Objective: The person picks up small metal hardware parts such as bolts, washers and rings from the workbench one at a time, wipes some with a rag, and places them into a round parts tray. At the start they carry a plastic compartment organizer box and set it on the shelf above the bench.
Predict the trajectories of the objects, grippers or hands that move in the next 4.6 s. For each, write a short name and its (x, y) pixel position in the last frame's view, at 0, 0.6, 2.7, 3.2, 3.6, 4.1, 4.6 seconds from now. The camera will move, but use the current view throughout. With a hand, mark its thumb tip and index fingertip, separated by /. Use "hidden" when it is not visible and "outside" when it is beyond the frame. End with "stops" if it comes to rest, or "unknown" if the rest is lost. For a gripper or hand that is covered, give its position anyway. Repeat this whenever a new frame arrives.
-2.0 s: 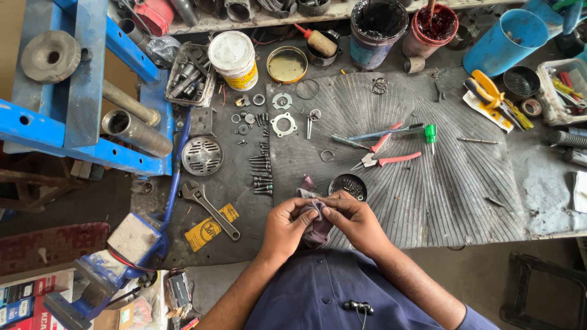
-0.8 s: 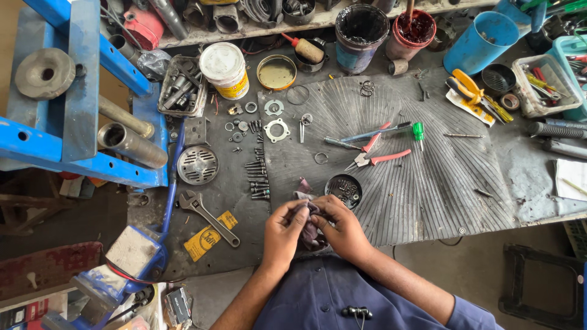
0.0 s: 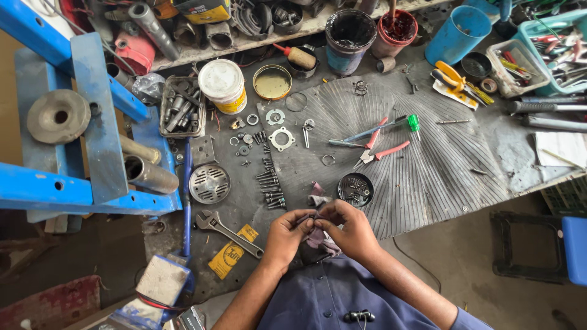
purple cloth rag: (321, 229) (322, 228) (315, 216) stops
left hand: (311, 220)/(315, 214) (312, 216)/(316, 206) (232, 149)/(229, 152) (230, 151)/(220, 144) (232, 150)/(223, 153) (227, 148)/(218, 146) (233, 150)/(225, 144)
right hand: (317, 225)/(322, 218) (332, 218)/(330, 208) unknown

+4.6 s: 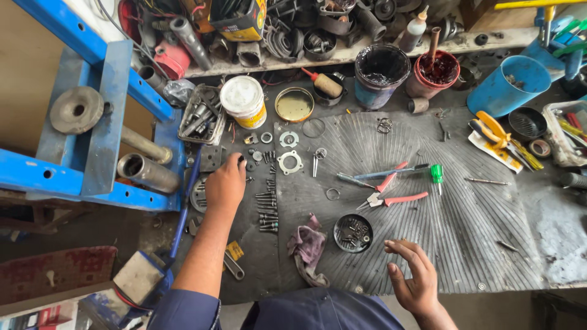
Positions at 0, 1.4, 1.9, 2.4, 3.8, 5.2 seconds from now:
purple cloth rag: (307, 247) (314, 250) (300, 252) (315, 261) stops
left hand: (245, 163)/(239, 156) (316, 252)/(305, 241) (293, 223)/(287, 229) (310, 283)/(308, 264) (319, 259)/(323, 255) (326, 272)/(318, 251)
right hand: (389, 261)/(392, 243) (357, 237)/(357, 231) (356, 239)/(357, 236) (356, 239)/(360, 234) (328, 273)/(326, 263) (336, 245)/(314, 243)

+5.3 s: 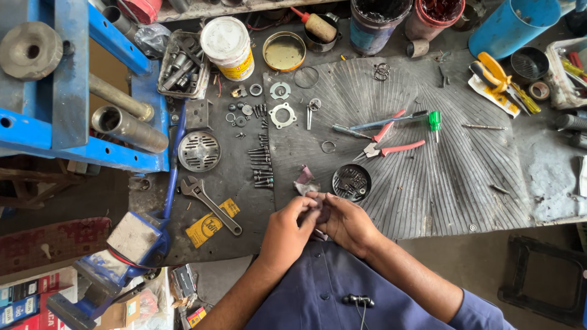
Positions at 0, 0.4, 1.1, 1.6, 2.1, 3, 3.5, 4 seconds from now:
purple cloth rag: (313, 207) (312, 206) (315, 214) (309, 212) (299, 215) (301, 218) (314, 223) (318, 214)
left hand: (318, 212)/(315, 201) (316, 213)/(312, 200) (309, 213)/(307, 204) (303, 216)/(303, 205) (253, 151)/(250, 145) (250, 154)/(251, 145) (302, 232)/(305, 219) (310, 216)/(313, 206)
right hand: (330, 195)/(307, 196) (330, 197)/(308, 194) (327, 196)/(303, 201) (317, 206)/(302, 194) (310, 220)/(309, 208) (329, 239)/(328, 229) (371, 201)/(375, 190) (351, 199)/(349, 190)

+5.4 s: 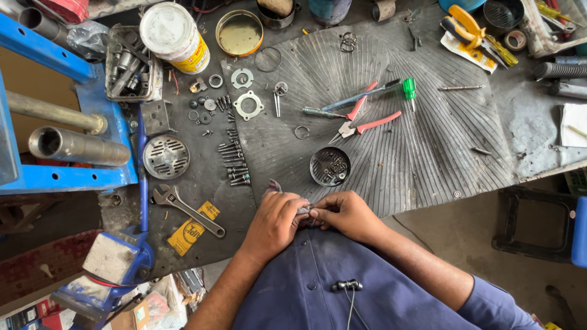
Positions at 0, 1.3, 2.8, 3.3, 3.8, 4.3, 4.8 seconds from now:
small dark screw: (309, 211) (308, 208) (362, 171) (348, 180) (343, 182) (324, 197) (319, 202)
small metal nut: hidden hidden (333, 161) (330, 161) (327, 161) (315, 192) (317, 202)
left hand: (302, 215)/(305, 201) (298, 214)/(305, 199) (317, 167)/(324, 156) (331, 165)/(327, 160) (328, 160)/(322, 156) (310, 196)/(309, 192) (311, 204)/(309, 193)
right hand: (312, 213)/(310, 214) (312, 210)/(313, 218) (364, 177)/(362, 171) (349, 189)/(351, 180) (346, 190)/(347, 182) (329, 206)/(330, 197) (324, 211)/(322, 199)

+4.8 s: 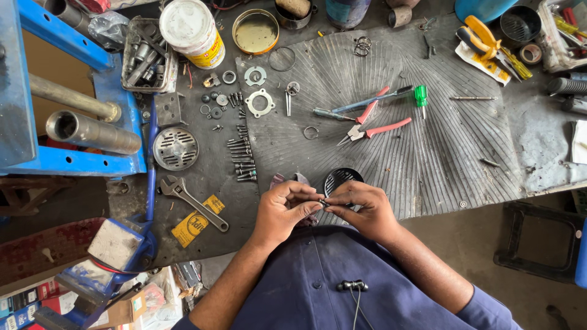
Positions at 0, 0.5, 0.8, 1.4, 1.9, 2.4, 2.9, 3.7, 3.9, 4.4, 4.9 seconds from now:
small dark screw: (324, 203) (325, 208) (322, 209) (321, 197) (319, 196) (312, 179) hidden hidden hidden hidden hidden
small metal nut: (322, 202) (323, 208) (320, 209) (243, 167) (223, 164) (219, 157) stops
left hand: (316, 204)/(315, 193) (320, 212)/(320, 189) (318, 213)/(317, 185) (244, 166)/(238, 161) (224, 163)/(221, 160) (313, 185)/(312, 179) (233, 117)/(233, 112) (235, 121)/(237, 119) (233, 122)/(236, 117) (235, 124)/(231, 113) (237, 123)/(229, 111)
right hand: (329, 211)/(327, 199) (328, 213)/(332, 202) (326, 215)/(326, 206) (327, 205)/(327, 195) (325, 204)/(325, 194) (315, 189)/(318, 182) (319, 185)/(316, 172) (327, 179)/(325, 168) (327, 180)/(325, 170) (353, 166)/(352, 157) (350, 172)/(350, 163)

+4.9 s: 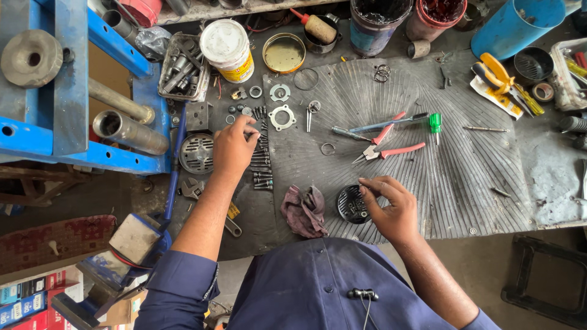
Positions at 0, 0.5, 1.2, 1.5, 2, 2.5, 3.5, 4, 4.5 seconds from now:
purple cloth rag: (304, 211) (304, 211) (304, 211) (304, 211) (316, 216) (316, 215) (302, 199) stops
left hand: (258, 135)/(252, 123) (256, 135)/(251, 126) (263, 138)/(257, 128) (262, 132)/(255, 120) (305, 199)/(308, 190) (310, 215)/(313, 206) (335, 221)/(336, 208) (330, 217)/(332, 214) (300, 212)/(299, 200)
right hand: (363, 189)/(363, 181) (363, 189)/(363, 180) (365, 200)/(365, 190) (361, 215)/(362, 205) (388, 213)/(391, 203) (371, 211)/(371, 200) (356, 217)/(354, 207) (349, 223)/(350, 209) (345, 210)/(345, 203)

